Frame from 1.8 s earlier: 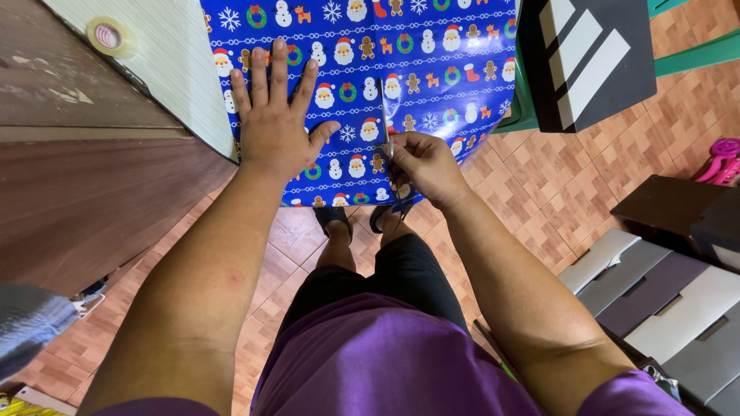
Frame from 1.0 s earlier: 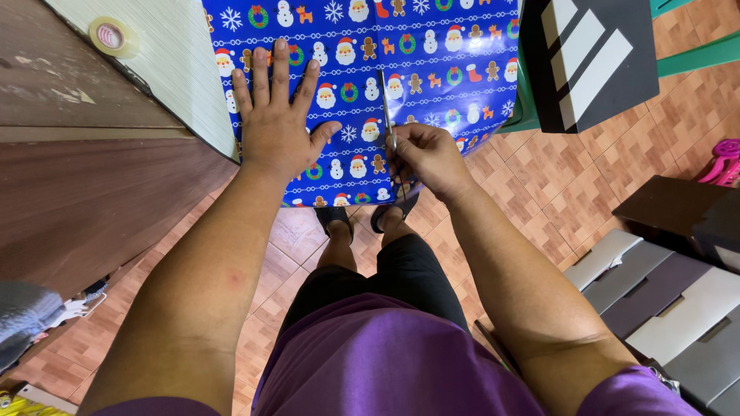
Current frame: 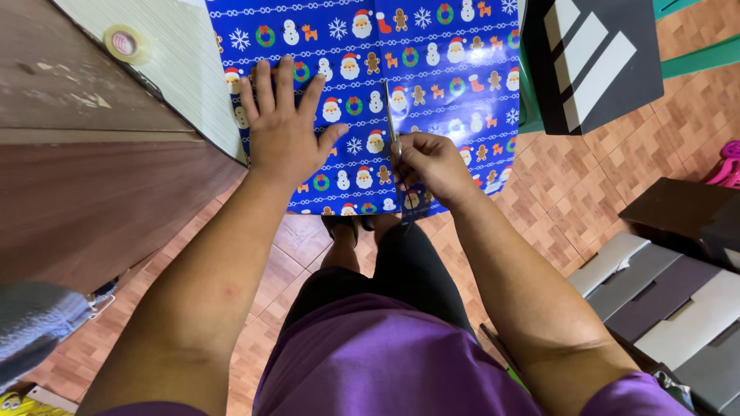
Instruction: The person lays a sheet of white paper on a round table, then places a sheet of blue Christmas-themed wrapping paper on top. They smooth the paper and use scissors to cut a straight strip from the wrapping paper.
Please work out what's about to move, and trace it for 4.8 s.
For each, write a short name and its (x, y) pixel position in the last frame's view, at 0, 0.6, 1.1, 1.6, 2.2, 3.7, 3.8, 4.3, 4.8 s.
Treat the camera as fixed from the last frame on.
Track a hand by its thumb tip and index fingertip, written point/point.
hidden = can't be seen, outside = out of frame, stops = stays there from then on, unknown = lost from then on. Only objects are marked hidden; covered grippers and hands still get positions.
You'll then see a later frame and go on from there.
metal scissors: (394, 144) (385, 154) (384, 151) (384, 150) (382, 145) (384, 166) (384, 166) (383, 164) (382, 158)
left hand: (344, 126)/(318, 78) (343, 106)/(325, 38) (341, 106)/(323, 39) (341, 106)/(325, 36) (342, 106)/(324, 38) (342, 129)/(325, 52) stops
right hand: (398, 144)/(391, 150) (386, 149)/(379, 154) (385, 152)/(378, 154) (384, 150)/(378, 151) (382, 144)/(376, 147) (386, 167)/(378, 167) (386, 166)/(378, 166) (385, 163)/(378, 163) (383, 158)/(376, 158)

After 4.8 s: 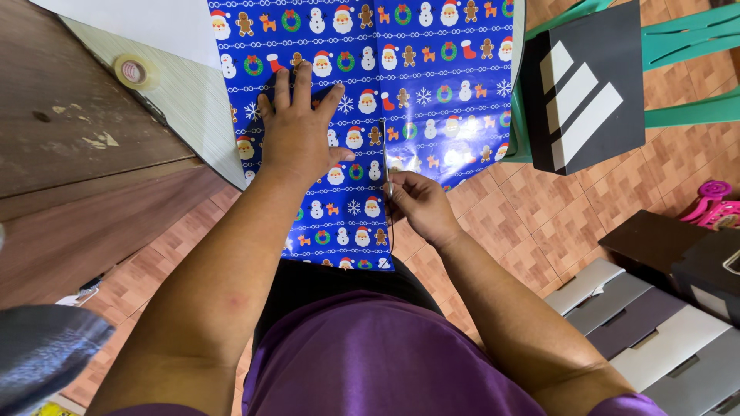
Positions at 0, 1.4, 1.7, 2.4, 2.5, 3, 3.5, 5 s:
metal scissors: (387, 185) (386, 171) (386, 171) (386, 164) (386, 164) (386, 160) (385, 156) (383, 141)
right hand: (389, 185)/(382, 183) (386, 171)/(381, 172) (386, 169)/(380, 170) (387, 164)/(380, 165) (387, 164)/(380, 164) (386, 160)/(379, 160) (384, 155)/(378, 157) (382, 139)/(377, 145)

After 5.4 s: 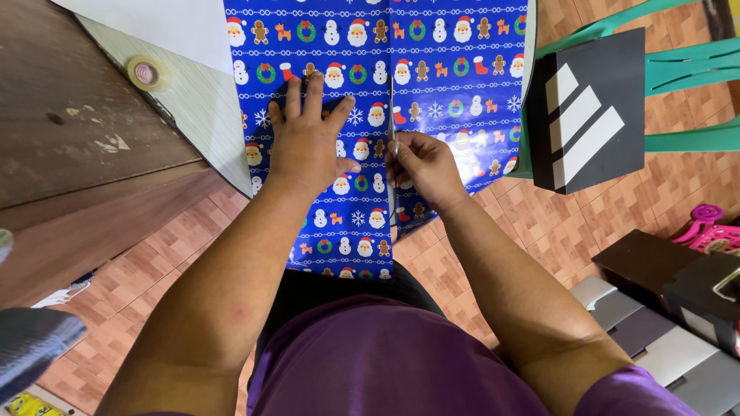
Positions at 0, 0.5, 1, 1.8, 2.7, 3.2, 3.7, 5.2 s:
metal scissors: (394, 144) (395, 140) (395, 134) (395, 127) (394, 117) (391, 113) (392, 109) (397, 122)
left hand: (357, 172)/(352, 101) (357, 172)/(352, 101) (357, 172)/(353, 100) (356, 172)/(352, 101) (356, 172)/(352, 100) (354, 174)/(351, 100) (353, 174)/(351, 101) (348, 110)/(378, 4)
right hand: (394, 143)/(387, 148) (395, 139)/(387, 145) (395, 134)/(388, 138) (394, 125)/(386, 129) (394, 115)/(386, 121) (391, 110)/(384, 118) (391, 105)/(384, 113) (400, 120)/(390, 129)

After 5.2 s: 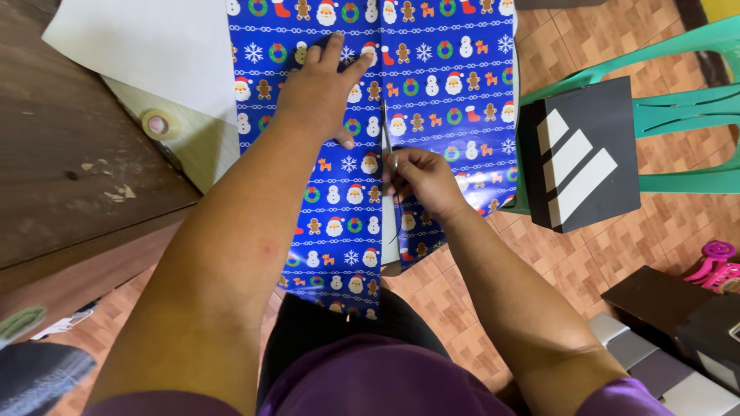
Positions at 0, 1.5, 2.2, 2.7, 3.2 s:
metal scissors: (391, 158) (388, 148) (386, 146) (384, 139) (384, 135)
right hand: (394, 156)/(385, 165) (389, 148)/(384, 154) (386, 144)/(379, 150) (385, 137)/(378, 143) (384, 133)/(376, 139)

